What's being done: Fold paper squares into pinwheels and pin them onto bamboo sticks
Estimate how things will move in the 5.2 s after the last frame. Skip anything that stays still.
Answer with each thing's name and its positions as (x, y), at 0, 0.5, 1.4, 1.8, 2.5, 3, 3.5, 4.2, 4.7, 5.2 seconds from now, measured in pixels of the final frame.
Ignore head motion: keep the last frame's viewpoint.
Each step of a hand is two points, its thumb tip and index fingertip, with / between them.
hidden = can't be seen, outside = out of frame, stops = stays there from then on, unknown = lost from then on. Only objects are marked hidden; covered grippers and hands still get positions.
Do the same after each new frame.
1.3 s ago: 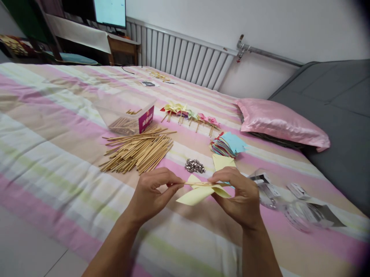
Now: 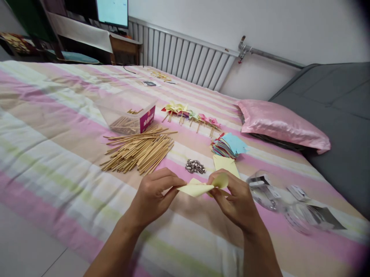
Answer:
yellow paper pinwheel on a stick: (201, 187) (204, 188) (205, 200) (205, 199) (197, 157) (199, 158) (200, 156) (202, 156) (201, 155) (200, 154)
left hand: (179, 184)/(188, 186) (178, 182)/(189, 185) (185, 190)/(191, 193) (186, 190)/(193, 194) (190, 176)/(187, 175) (194, 177)/(190, 184) (191, 179)/(189, 179) (193, 179)/(190, 177) (193, 178)/(189, 176) (191, 177)/(187, 176)
right hand: (211, 186)/(209, 187) (211, 186)/(209, 182) (209, 194)/(207, 196) (208, 196)/(209, 196) (224, 170)/(235, 151) (206, 170)/(204, 167) (209, 170)/(208, 165) (202, 172)/(198, 170) (227, 162)/(222, 154) (215, 164)/(210, 159)

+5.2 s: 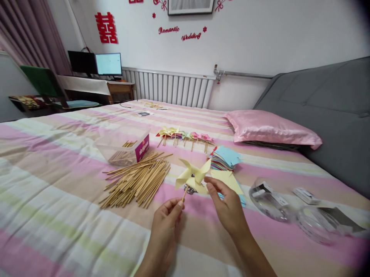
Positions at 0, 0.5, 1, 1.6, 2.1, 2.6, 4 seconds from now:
yellow paper pinwheel on a stick: (193, 175) (207, 183) (210, 182) (196, 178) (176, 171) (172, 170) (210, 166)
left hand: (187, 201)/(185, 200) (197, 207)/(195, 209) (198, 209)/(196, 211) (190, 203)/(187, 203) (181, 196)/(178, 198) (174, 195)/(173, 196) (168, 253)/(174, 238)
right hand: (207, 183)/(204, 178) (207, 183)/(206, 177) (208, 184)/(208, 180) (209, 180)/(206, 176) (180, 217)/(177, 215) (165, 212)/(166, 216) (199, 199)/(202, 198)

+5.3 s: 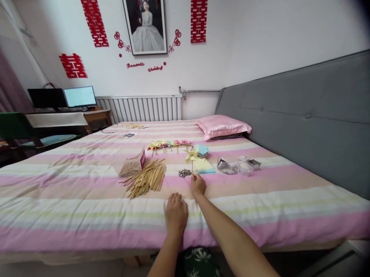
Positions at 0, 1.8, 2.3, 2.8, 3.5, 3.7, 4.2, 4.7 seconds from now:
left hand: (181, 200)/(182, 195) (181, 200)/(174, 186) (180, 201)/(175, 187) (180, 201)/(181, 194) stops

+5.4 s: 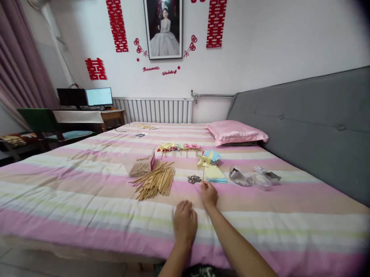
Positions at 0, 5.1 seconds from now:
yellow paper pinwheel on a stick: (205, 161) (182, 146)
left hand: (190, 209)/(192, 202) (194, 194)/(195, 187)
right hand: (202, 182)/(202, 184) (182, 160)/(179, 161)

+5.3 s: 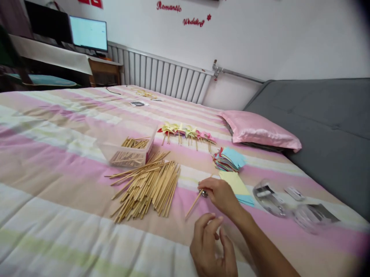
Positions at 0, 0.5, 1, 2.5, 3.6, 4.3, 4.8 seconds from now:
bamboo stick: (195, 202) (221, 194) stops
left hand: (216, 231)/(222, 221) (217, 211)/(218, 201) (228, 195)/(224, 187) (226, 205)/(215, 198) (223, 208)/(216, 202) stops
right hand: (206, 187)/(196, 188) (231, 181)/(230, 174) (243, 193)/(236, 178) (243, 189)/(237, 181) (233, 180)/(226, 164) (233, 176)/(227, 170) (232, 174)/(228, 172)

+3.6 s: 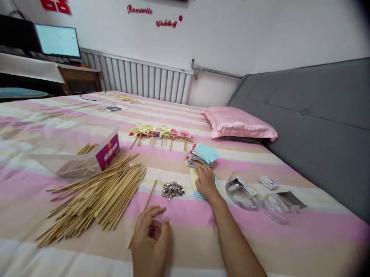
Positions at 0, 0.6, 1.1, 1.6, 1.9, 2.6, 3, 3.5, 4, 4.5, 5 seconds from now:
yellow paper square: (195, 178) (195, 178) (195, 178) (196, 181) (197, 182) (199, 181) (212, 177) (211, 173) (159, 225) (177, 229) (173, 226)
left hand: (167, 216)/(164, 210) (167, 217)/(164, 210) (167, 217)/(164, 210) (167, 219)/(164, 210) (166, 218)/(164, 210) (162, 218)/(160, 209) (157, 215)/(156, 207) (152, 211)/(149, 204) (132, 205)/(161, 195) (171, 228)/(165, 209) (162, 230)/(160, 210)
right hand: (200, 180)/(194, 164) (199, 176)/(193, 170) (197, 174)/(194, 172) (199, 173)/(196, 173) (200, 173)/(197, 173) (203, 174)/(200, 168) (221, 167)/(219, 159) (222, 163)/(224, 155) (153, 207)/(152, 193) (173, 199)/(180, 183) (168, 193)/(172, 180)

